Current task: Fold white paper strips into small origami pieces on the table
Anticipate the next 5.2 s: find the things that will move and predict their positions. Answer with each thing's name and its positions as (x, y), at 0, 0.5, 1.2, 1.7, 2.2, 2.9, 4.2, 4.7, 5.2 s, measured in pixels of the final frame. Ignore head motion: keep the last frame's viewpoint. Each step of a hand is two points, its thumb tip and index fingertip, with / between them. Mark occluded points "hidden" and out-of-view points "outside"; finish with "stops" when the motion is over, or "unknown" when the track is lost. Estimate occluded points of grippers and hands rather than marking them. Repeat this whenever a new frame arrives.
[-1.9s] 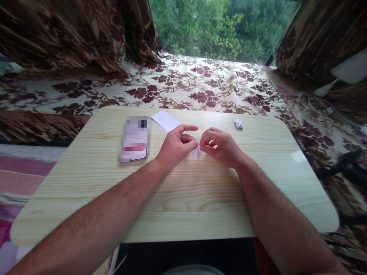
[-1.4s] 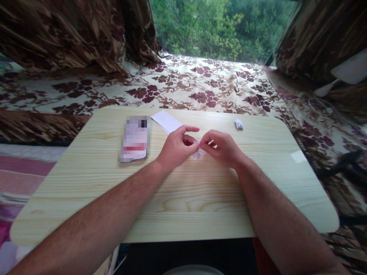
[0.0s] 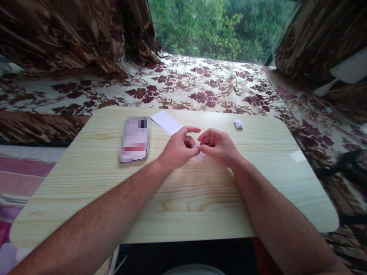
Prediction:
small white folded origami paper: (200, 154) (203, 155) (202, 152) (197, 139) (198, 141) (197, 135) (195, 135) stops
left hand: (201, 150)/(200, 132) (203, 150)/(202, 138) (202, 146)/(202, 134) (196, 136)/(191, 125) (196, 139)/(194, 125) (197, 137)/(193, 126) (204, 142)/(196, 128) (202, 142)/(195, 128) (201, 140)/(195, 129)
right hand: (201, 149)/(200, 142) (204, 148)/(203, 140) (200, 146)/(202, 138) (203, 137)/(203, 132) (202, 138)/(203, 137) (207, 135)/(206, 126) (201, 138)/(205, 141) (201, 139)/(204, 142) (201, 139)/(202, 140)

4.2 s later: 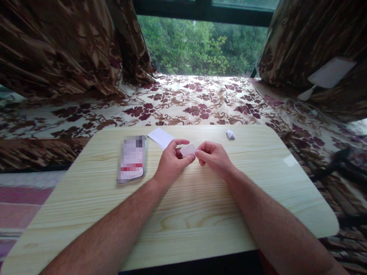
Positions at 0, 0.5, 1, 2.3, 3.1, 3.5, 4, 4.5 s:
left hand: (197, 156)/(189, 143) (196, 156)/(189, 143) (195, 154)/(189, 145) (192, 154)/(189, 151) (189, 148)/(186, 140) (193, 154)/(187, 141) (193, 156)/(188, 145) (193, 156)/(189, 146)

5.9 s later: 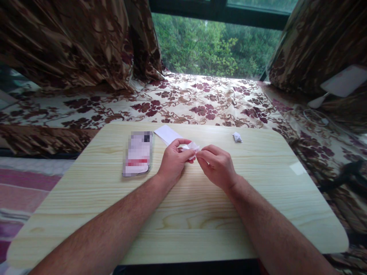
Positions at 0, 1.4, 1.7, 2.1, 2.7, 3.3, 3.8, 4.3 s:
left hand: (196, 151)/(191, 143) (198, 153)/(192, 141) (199, 153)/(191, 142) (201, 153)/(194, 144) (199, 154)/(197, 150) (195, 151)/(192, 143) stops
right hand: (200, 157)/(196, 160) (198, 155)/(200, 159) (199, 156)/(202, 160) (201, 153)/(201, 148) (202, 154)/(205, 159) (200, 159)/(200, 160) (201, 158)/(195, 156) (201, 158)/(197, 158)

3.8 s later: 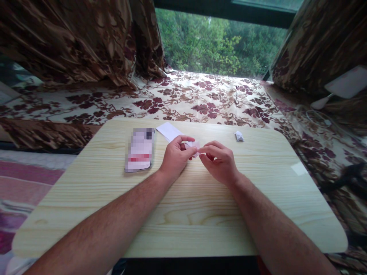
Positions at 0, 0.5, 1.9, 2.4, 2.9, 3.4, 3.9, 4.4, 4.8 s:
small white folded origami paper: (193, 147) (193, 148) (199, 170) (199, 171) (199, 172) (200, 170) (200, 170) (202, 167) (201, 167)
left hand: (197, 149)/(194, 141) (199, 150)/(197, 142) (198, 165)/(198, 167) (199, 166)/(200, 169) (197, 168)/(200, 170) (199, 167)/(199, 169) (199, 167)/(198, 170) (203, 165)/(199, 169) (205, 163)/(202, 166)
right hand: (203, 156)/(198, 154) (203, 155)/(199, 155) (203, 162)/(202, 162) (204, 164)/(203, 164) (204, 164)/(202, 166) (205, 162)/(203, 163) (204, 162)/(201, 162) (204, 160)/(202, 157) (206, 160)/(205, 160)

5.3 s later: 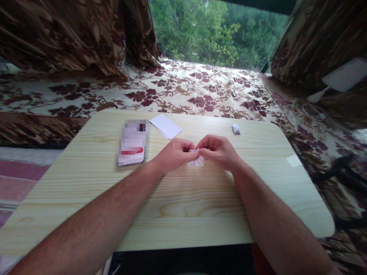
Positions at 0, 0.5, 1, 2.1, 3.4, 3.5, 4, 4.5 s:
small white folded origami paper: (196, 159) (197, 160) (198, 161) (196, 161) (196, 153) (196, 153) (197, 148) (190, 141)
left hand: (200, 155)/(195, 159) (199, 157)/(196, 161) (200, 158)/(198, 163) (198, 156)/(195, 160) (200, 149)/(195, 154) (200, 149)/(195, 154) (200, 145)/(195, 150) (194, 141)/(191, 135)
right hand: (200, 152)/(199, 151) (200, 153)/(200, 153) (201, 153)/(200, 154) (198, 152)/(199, 148) (200, 148)/(200, 141) (200, 148)/(201, 140) (201, 141)/(203, 137) (196, 148)/(196, 145)

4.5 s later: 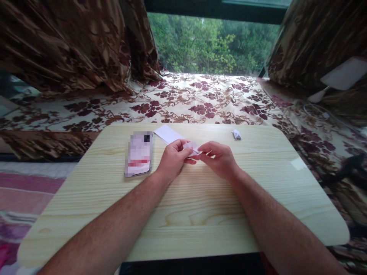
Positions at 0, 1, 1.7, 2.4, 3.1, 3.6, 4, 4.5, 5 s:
small white folded origami paper: (192, 150) (198, 158) (193, 151) (192, 149) (190, 147) (191, 147) (191, 149) (190, 149) (193, 148)
left hand: (196, 149)/(193, 144) (201, 154)/(200, 152) (202, 157)/(197, 143) (199, 154)/(195, 159) (196, 153)/(195, 157) (195, 152)/(194, 157) (196, 151)/(194, 157) (194, 152)/(192, 157) (198, 152)/(196, 155)

